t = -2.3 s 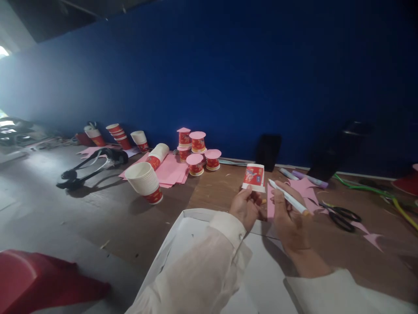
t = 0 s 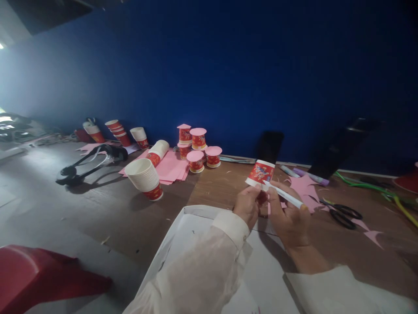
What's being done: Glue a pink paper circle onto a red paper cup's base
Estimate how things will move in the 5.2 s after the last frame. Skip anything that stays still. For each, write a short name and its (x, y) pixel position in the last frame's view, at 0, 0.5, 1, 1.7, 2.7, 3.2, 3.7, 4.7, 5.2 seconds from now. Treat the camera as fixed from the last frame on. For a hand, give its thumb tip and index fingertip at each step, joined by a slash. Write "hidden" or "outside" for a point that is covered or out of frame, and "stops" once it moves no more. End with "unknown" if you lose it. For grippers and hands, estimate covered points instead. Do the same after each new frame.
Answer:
white marker with orange end: (286, 195) (286, 195) (286, 195) (287, 195) (288, 195) (288, 195) (288, 194) (288, 194) (301, 198)
right hand: (271, 190)/(269, 183) (272, 189)/(269, 182) (272, 189)/(269, 182) (272, 188)/(269, 184) (273, 188)/(269, 185) (273, 189)/(269, 187) (272, 189)/(268, 186) (272, 189)/(267, 187) (288, 185)/(287, 181)

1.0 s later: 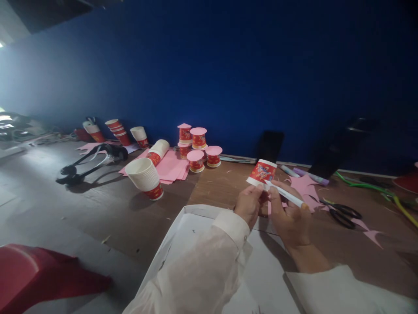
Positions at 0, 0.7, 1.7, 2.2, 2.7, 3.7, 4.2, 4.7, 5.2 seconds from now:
red patterned paper cup: (263, 174) (263, 174) (263, 174) (263, 173) (262, 174) (263, 172) (261, 172) (278, 182) (264, 177)
white marker with orange end: (286, 194) (287, 194) (288, 194) (288, 194) (288, 194) (289, 194) (301, 198) (301, 192) (305, 192)
left hand: (267, 181)/(266, 188) (269, 184)/(268, 189) (269, 185)/(267, 190) (269, 183)/(267, 188) (267, 182)/(267, 188) (265, 182)/(266, 187) (258, 182)/(261, 186) unknown
right hand: (272, 189)/(269, 181) (272, 188)/(270, 184) (273, 188)/(270, 184) (273, 189)/(269, 186) (272, 188)/(269, 186) (272, 189)/(267, 187) (288, 185)/(287, 180) (290, 177)/(286, 180) (291, 182)/(296, 176)

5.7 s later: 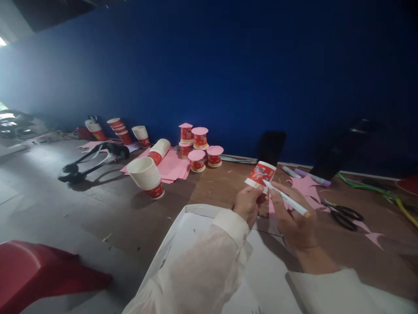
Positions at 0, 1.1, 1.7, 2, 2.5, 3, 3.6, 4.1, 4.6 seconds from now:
white marker with orange end: (287, 199) (287, 197) (287, 197) (287, 197) (287, 197) (287, 197) (287, 198) (289, 197) (306, 196)
left hand: (267, 182)/(261, 190) (270, 185)/(265, 188) (266, 183)/(261, 187) (264, 183)/(259, 188) (263, 180)/(256, 186) (262, 182)/(260, 182) (260, 183)/(259, 182) (255, 182)/(256, 181) (253, 182)/(254, 181)
right hand: (275, 193)/(269, 185) (273, 191)/(270, 185) (273, 191)/(271, 185) (273, 190)/(271, 185) (274, 190)/(271, 185) (273, 191)/(270, 185) (272, 191)/(270, 186) (275, 190)/(273, 186) (292, 183)/(290, 178)

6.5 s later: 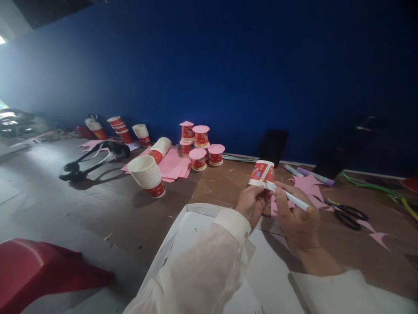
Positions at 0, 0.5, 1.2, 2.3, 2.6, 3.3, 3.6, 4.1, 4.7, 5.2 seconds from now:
red patterned paper cup: (263, 174) (264, 173) (265, 173) (265, 171) (264, 170) (274, 175) (280, 175) (262, 171) (264, 170) (267, 171)
white marker with orange end: (291, 197) (293, 197) (294, 197) (292, 197) (296, 198) (299, 195) (301, 194) (303, 192) (294, 200) (293, 198)
left hand: (265, 185)/(266, 184) (270, 184)/(271, 183) (272, 183)/(271, 185) (271, 181)/(266, 188) (270, 180)/(267, 186) (281, 188)/(279, 185) (273, 186)/(273, 184) (260, 181)/(259, 184) (268, 182)/(265, 186) (271, 183)/(268, 186)
right hand: (279, 189)/(275, 184) (280, 188)/(276, 184) (280, 188)/(275, 185) (278, 190)/(273, 187) (282, 188)/(276, 186) (280, 182)/(289, 189) (280, 187)/(292, 193) (293, 186)/(299, 173) (275, 191)/(275, 183) (278, 189)/(276, 182)

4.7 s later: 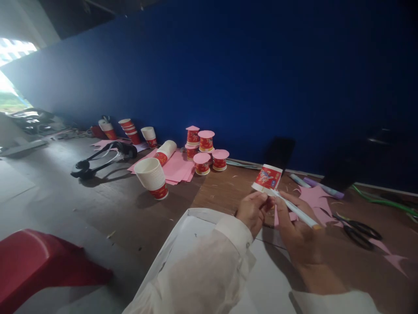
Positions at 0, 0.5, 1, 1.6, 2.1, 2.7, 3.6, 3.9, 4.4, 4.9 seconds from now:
left hand: (272, 192)/(269, 195) (275, 193)/(272, 195) (279, 194)/(273, 199) (279, 196)/(274, 200) stops

